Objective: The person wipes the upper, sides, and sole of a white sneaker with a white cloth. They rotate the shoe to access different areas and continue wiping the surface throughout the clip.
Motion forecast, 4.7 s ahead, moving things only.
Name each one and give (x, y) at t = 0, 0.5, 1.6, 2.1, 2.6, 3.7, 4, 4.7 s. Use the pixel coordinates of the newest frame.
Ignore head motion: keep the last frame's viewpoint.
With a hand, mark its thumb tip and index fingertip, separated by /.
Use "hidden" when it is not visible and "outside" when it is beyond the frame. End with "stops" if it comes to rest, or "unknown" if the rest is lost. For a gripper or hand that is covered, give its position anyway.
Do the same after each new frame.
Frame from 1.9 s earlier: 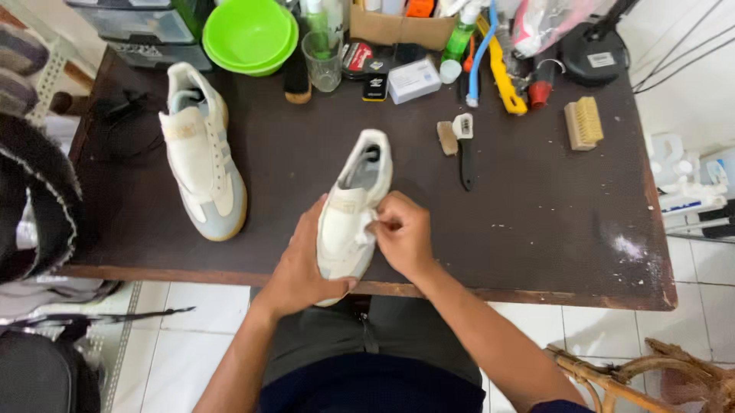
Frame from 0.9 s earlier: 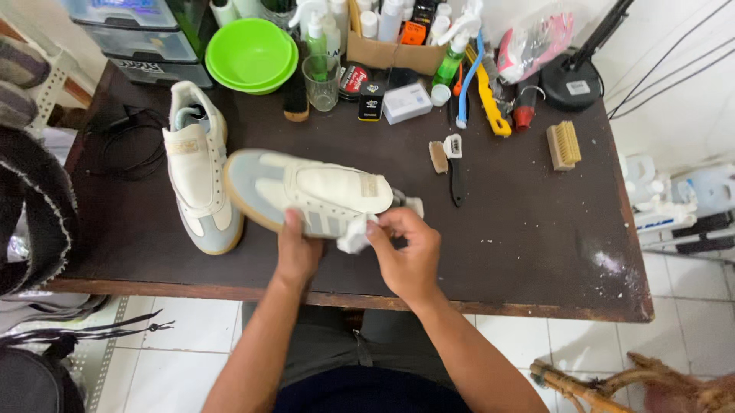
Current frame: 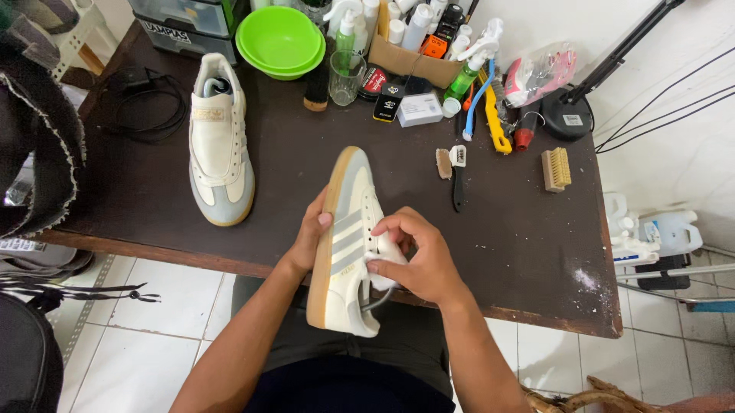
white sneaker with grey stripes and gum sole: (348, 243) (338, 256) (341, 238) (338, 252) (327, 230) (331, 228) (331, 228) (355, 237)
small white cloth: (380, 273) (366, 248) (365, 234) (362, 234) (350, 264) (370, 261) (351, 273) (377, 261)
left hand: (335, 223)/(355, 178) (337, 221)/(362, 198) (340, 282)/(326, 311) (322, 290)/(332, 282) (318, 237)/(351, 227) (307, 260)/(345, 215) (308, 264)/(343, 222) (304, 278)/(347, 233)
right hand: (365, 271)/(378, 238) (355, 248)/(369, 249) (362, 232)/(374, 231) (360, 231)/(372, 231) (346, 251)/(359, 253) (381, 243)/(375, 245) (357, 261)/(358, 269) (386, 254)/(383, 258)

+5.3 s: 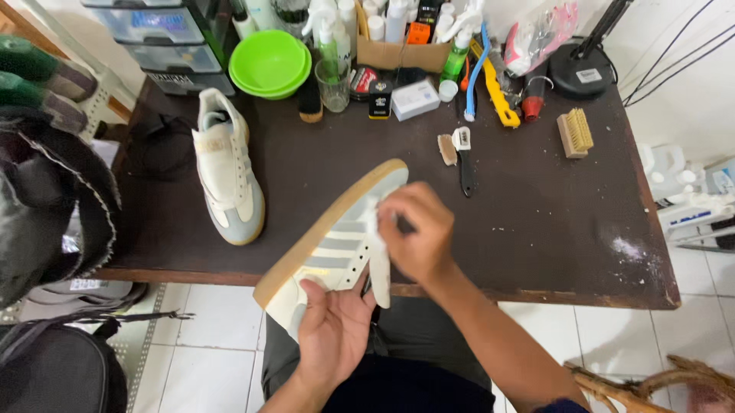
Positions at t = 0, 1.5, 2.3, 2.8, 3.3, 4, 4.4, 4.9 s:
white sneaker with grey stripes and gum sole: (334, 247) (387, 227) (366, 301) (365, 317) (367, 323) stops
small white cloth: (373, 218) (439, 209) (396, 239) (365, 263) (383, 278) (404, 266) (387, 299) (393, 276)
left hand: (305, 279)/(346, 238) (314, 266)/(371, 238) (349, 254)/(348, 189) (352, 253)/(372, 225) (359, 257)/(378, 232) (362, 258)/(381, 233) (356, 254)/(372, 229) (350, 258)/(371, 229)
right hand: (388, 209)/(382, 221) (438, 207)/(435, 197) (397, 236)/(384, 234) (368, 265)/(375, 266) (373, 274)/(378, 284) (388, 263)/(392, 272) (365, 297)/(378, 308) (373, 281)/(380, 287)

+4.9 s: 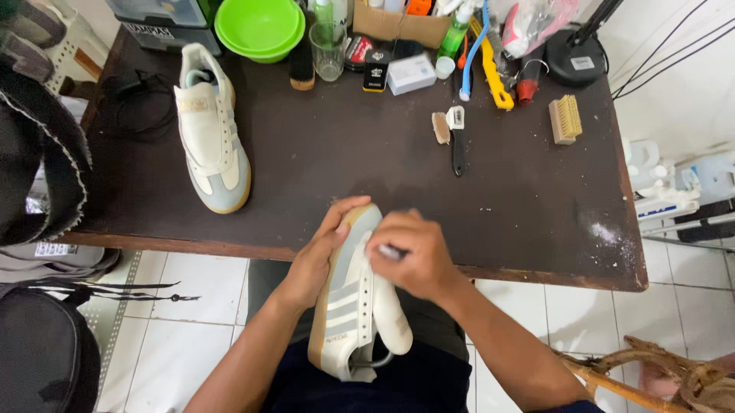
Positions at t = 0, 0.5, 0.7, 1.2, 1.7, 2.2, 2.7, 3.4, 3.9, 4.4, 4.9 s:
white sneaker with grey stripes and gum sole: (356, 296) (353, 298) (356, 295) (337, 290) (334, 291) (331, 295) (335, 301) (321, 306) (320, 298) (334, 308) (333, 306)
small white cloth: (385, 250) (376, 272) (401, 222) (358, 248) (348, 252) (344, 245) (358, 275) (344, 287) (384, 293) (380, 286) (377, 280)
left hand: (342, 231)/(363, 203) (342, 234)/(361, 208) (336, 239)/(361, 205) (302, 225)/(330, 200) (304, 223)/(333, 209) (301, 216)/(331, 208) (305, 227)/(334, 218) (272, 238)/(296, 227) (261, 246)/(307, 214) (290, 252)/(339, 226) (288, 248)/(335, 224)
right hand: (363, 254)/(371, 260) (350, 271)/(359, 278) (402, 215)/(409, 222) (357, 240)/(362, 241) (349, 243)/(347, 244) (344, 243)/(342, 247) (361, 270)/(360, 272) (343, 274)/(348, 283) (387, 260)/(376, 269) (387, 264)/(337, 264) (380, 275)/(333, 276)

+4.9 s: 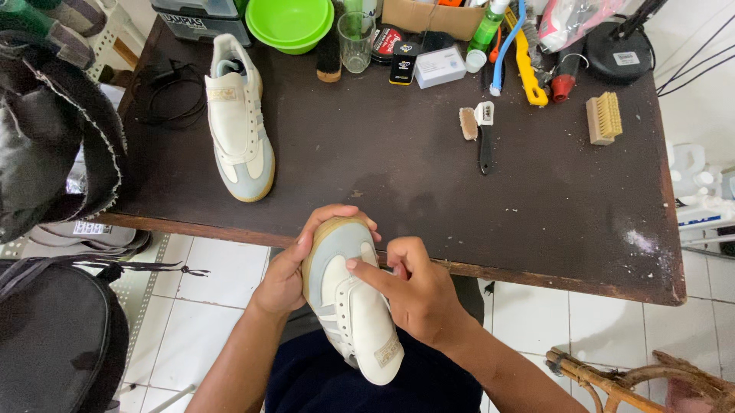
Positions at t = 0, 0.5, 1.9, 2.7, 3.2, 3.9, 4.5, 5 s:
white sneaker with grey stripes and gum sole: (350, 298) (358, 295) (325, 258) (295, 253) (360, 309) (353, 275) (333, 242) (321, 233)
small white cloth: (396, 275) (392, 269) (429, 260) (397, 297) (420, 281) (383, 276) (373, 289) (368, 270)
left hand: (308, 239)/(356, 217) (321, 238)/(365, 215) (255, 205)/(300, 175) (182, 244)/(235, 199) (338, 325)/(365, 237) (342, 250)/(362, 223) (321, 242)/(304, 203) (328, 246)/(263, 202)
right hand: (399, 270)/(351, 269) (397, 268)/(355, 265) (439, 242)/(428, 235) (412, 292)/(410, 292) (424, 262)/(426, 261) (399, 286)/(401, 284) (381, 288)/(387, 264) (370, 282)/(366, 265)

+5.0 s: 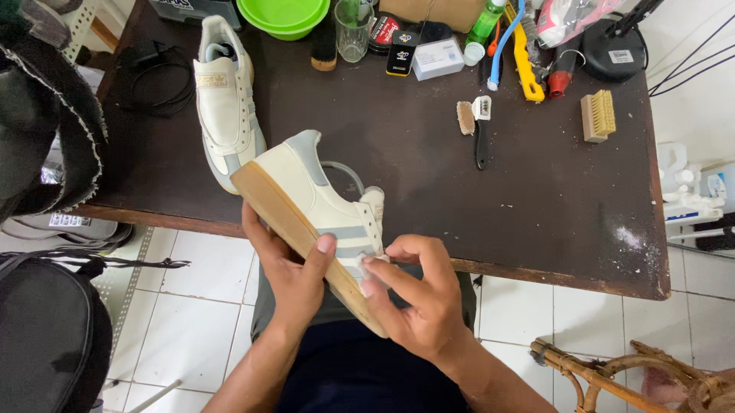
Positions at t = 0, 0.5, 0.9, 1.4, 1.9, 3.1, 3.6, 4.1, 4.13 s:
white sneaker with grey stripes and gum sole: (319, 229) (319, 230) (332, 231) (333, 229) (337, 235) (331, 231) (316, 233) (329, 243) (334, 248)
small white cloth: (370, 268) (374, 263) (378, 261) (390, 258) (384, 250) (367, 246) (348, 226) (326, 204) (321, 202)
left hand: (328, 243)/(258, 196) (324, 244)/(256, 199) (339, 246)/(259, 201) (333, 242)/(255, 199) (341, 252)/(263, 204) (333, 245)/(262, 196) (307, 240)/(243, 196) (314, 224)/(285, 173) (316, 225)/(288, 173)
right hand: (371, 280)/(367, 263) (394, 262)/(376, 262) (388, 262)/(379, 270) (408, 248)/(390, 255) (384, 250)/(383, 257) (373, 249)/(367, 256) (360, 225)/(347, 231) (333, 211)/(327, 212) (332, 211)/(326, 214)

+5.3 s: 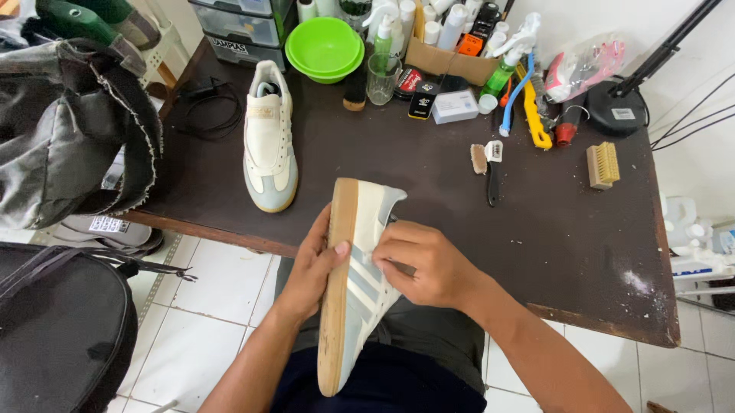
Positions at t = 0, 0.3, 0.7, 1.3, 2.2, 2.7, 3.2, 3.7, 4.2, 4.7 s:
white sneaker with grey stripes and gum sole: (356, 281) (354, 282) (362, 289) (364, 289) (358, 297) (358, 296) (357, 297) (340, 289) (332, 288) (342, 286)
small white cloth: (373, 260) (373, 262) (377, 253) (384, 236) (363, 242) (362, 247) (370, 226) (348, 238) (345, 237) (352, 235)
left hand: (348, 244)/(337, 204) (348, 245)/(346, 206) (355, 252)/(355, 213) (355, 255)/(353, 209) (358, 254)/(349, 213) (358, 248)/(348, 208) (359, 258)/(348, 213) (347, 245)/(344, 209) (341, 241)/(343, 208) (351, 238)/(354, 209)
right hand: (378, 261)/(375, 269) (380, 269)/(378, 274) (385, 247)/(382, 249) (389, 237)/(384, 241) (377, 251)/(369, 245) (372, 255)/(363, 250) (385, 236)/(380, 233) (362, 244)/(363, 250) (360, 233)/(354, 246) (371, 234)/(365, 245)

